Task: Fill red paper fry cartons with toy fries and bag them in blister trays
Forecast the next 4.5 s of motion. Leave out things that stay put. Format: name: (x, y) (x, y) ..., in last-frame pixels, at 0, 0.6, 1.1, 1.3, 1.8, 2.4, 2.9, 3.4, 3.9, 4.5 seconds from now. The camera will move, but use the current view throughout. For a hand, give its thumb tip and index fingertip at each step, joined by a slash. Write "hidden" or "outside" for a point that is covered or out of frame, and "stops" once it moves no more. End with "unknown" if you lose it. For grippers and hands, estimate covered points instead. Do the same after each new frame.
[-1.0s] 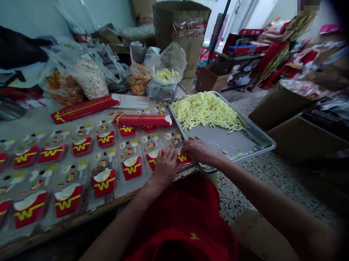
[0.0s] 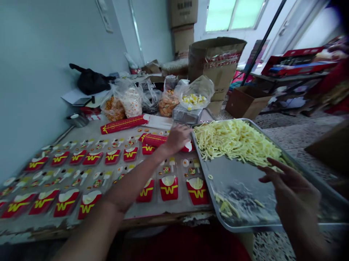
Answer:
stack of red fry cartons: (166, 142) (164, 117) (141, 126) (139, 128) stops
left hand: (192, 142)/(195, 131) (164, 127)/(166, 113) (147, 130)/(146, 120) (143, 136)/(144, 133) (147, 149)/(149, 147) (159, 156)/(157, 153) (136, 153)/(137, 151) (154, 160)/(154, 150) (153, 158)/(153, 153) (150, 157)/(152, 151)
right hand: (261, 166)/(268, 155) (231, 161)/(229, 159) (228, 166)/(227, 163) (227, 166)/(225, 163) (226, 165)/(224, 163) (228, 167)/(226, 164) (180, 155)/(177, 147) (160, 156)/(163, 151) (159, 147)/(158, 147) (150, 145)/(149, 146)

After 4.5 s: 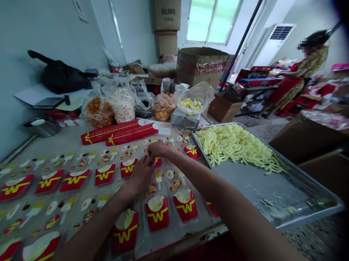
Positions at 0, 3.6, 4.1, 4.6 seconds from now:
stack of clear plastic bags: (160, 128) (155, 117) (122, 106) (140, 164)
left hand: (155, 169)/(156, 162) (158, 114)/(157, 111) (121, 99)/(121, 97) (135, 150)/(132, 146)

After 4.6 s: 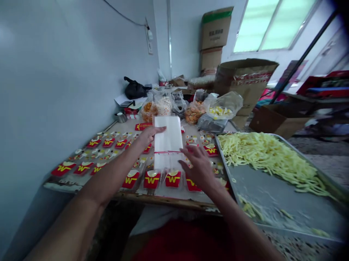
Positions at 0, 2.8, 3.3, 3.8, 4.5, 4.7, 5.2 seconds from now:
clear plastic bag: hidden hidden hidden (164, 143) (120, 152) (84, 181) (54, 213)
left hand: (168, 128)/(166, 128) (118, 230)/(123, 220) (102, 244)/(103, 241) (168, 136)/(164, 134) (118, 142)/(118, 142) (83, 172)/(91, 163) (55, 196)/(68, 195)
right hand: (186, 160)/(183, 152) (117, 248)/(103, 246) (145, 241)/(138, 232) (167, 211)/(161, 206) (117, 136)/(124, 136) (82, 162)/(88, 162) (66, 182)/(71, 179)

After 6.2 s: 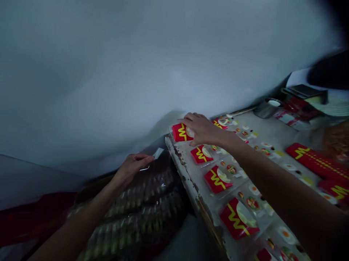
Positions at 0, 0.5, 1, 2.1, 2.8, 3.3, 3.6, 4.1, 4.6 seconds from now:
blister tray with red fry carton: (189, 132) (221, 158) (229, 172) (242, 215) (286, 222) (297, 236) (292, 230) (270, 200) (191, 138)
clear plastic bag: (150, 181) (157, 195) (166, 210) (170, 214) (247, 205) (279, 225) (284, 224) (267, 198) (190, 138)
left hand: (155, 158)/(154, 161) (173, 173)/(167, 172) (183, 193)/(176, 186) (210, 203)/(206, 192) (261, 209)/(265, 197) (306, 230)/(300, 230) (299, 221)/(299, 222) (268, 229)/(305, 195) (214, 138)/(204, 126)
right hand: (191, 143)/(179, 123) (213, 173)/(210, 140) (219, 182)/(220, 151) (236, 234)/(221, 192) (273, 254)/(311, 222) outside/(325, 241) outside/(329, 257) (347, 250)/(320, 233) outside/(313, 254)

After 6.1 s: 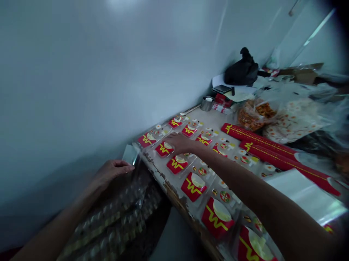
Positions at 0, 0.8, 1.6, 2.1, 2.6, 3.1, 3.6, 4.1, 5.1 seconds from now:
blister tray with red fry carton: (169, 145) (169, 148) (198, 148) (221, 168) (218, 189) (220, 188) (218, 187) (221, 188) (184, 174)
clear plastic bag: (130, 185) hidden (136, 195) (159, 193) (164, 187) (186, 176) (195, 178) (209, 182) (182, 173)
right hand: (171, 155)/(162, 141) (171, 156)/(159, 144) (195, 160)/(186, 134) (215, 181)/(218, 149) (221, 207)/(212, 171) (215, 202)/(220, 170) (236, 221)/(242, 193) (236, 215)/(246, 193) (231, 190)/(228, 195)

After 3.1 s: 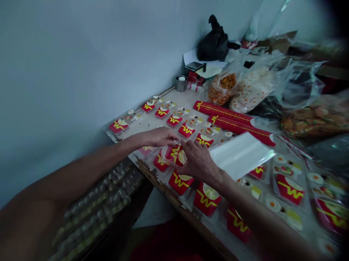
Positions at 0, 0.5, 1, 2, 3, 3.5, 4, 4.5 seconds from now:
blister tray with red fry carton: (182, 156) (184, 156) (185, 156) (149, 150) (138, 129) stops
blister tray with red fry carton: (149, 147) (149, 147) (149, 147) (149, 147) (149, 147) (149, 147) (149, 147) (150, 139)
clear plastic bag: (155, 152) (166, 153) (176, 154) (149, 150) (138, 129) stops
clear plastic bag: hidden hidden hidden hidden (237, 151) (236, 135) (110, 172) (106, 172)
left hand: (175, 146)/(176, 145) (175, 157)/(176, 147) (182, 152)/(182, 153) (181, 156)/(180, 150) (247, 142)/(234, 133) (236, 118)/(227, 121) (130, 140)/(129, 143) (118, 148)/(120, 151)
right hand: (174, 166)/(180, 141) (193, 177)/(199, 157) (190, 172)/(198, 155) (179, 153)/(181, 158) (205, 224)/(194, 216) (265, 126)/(286, 106) (149, 138)/(145, 132) (156, 146)/(139, 136)

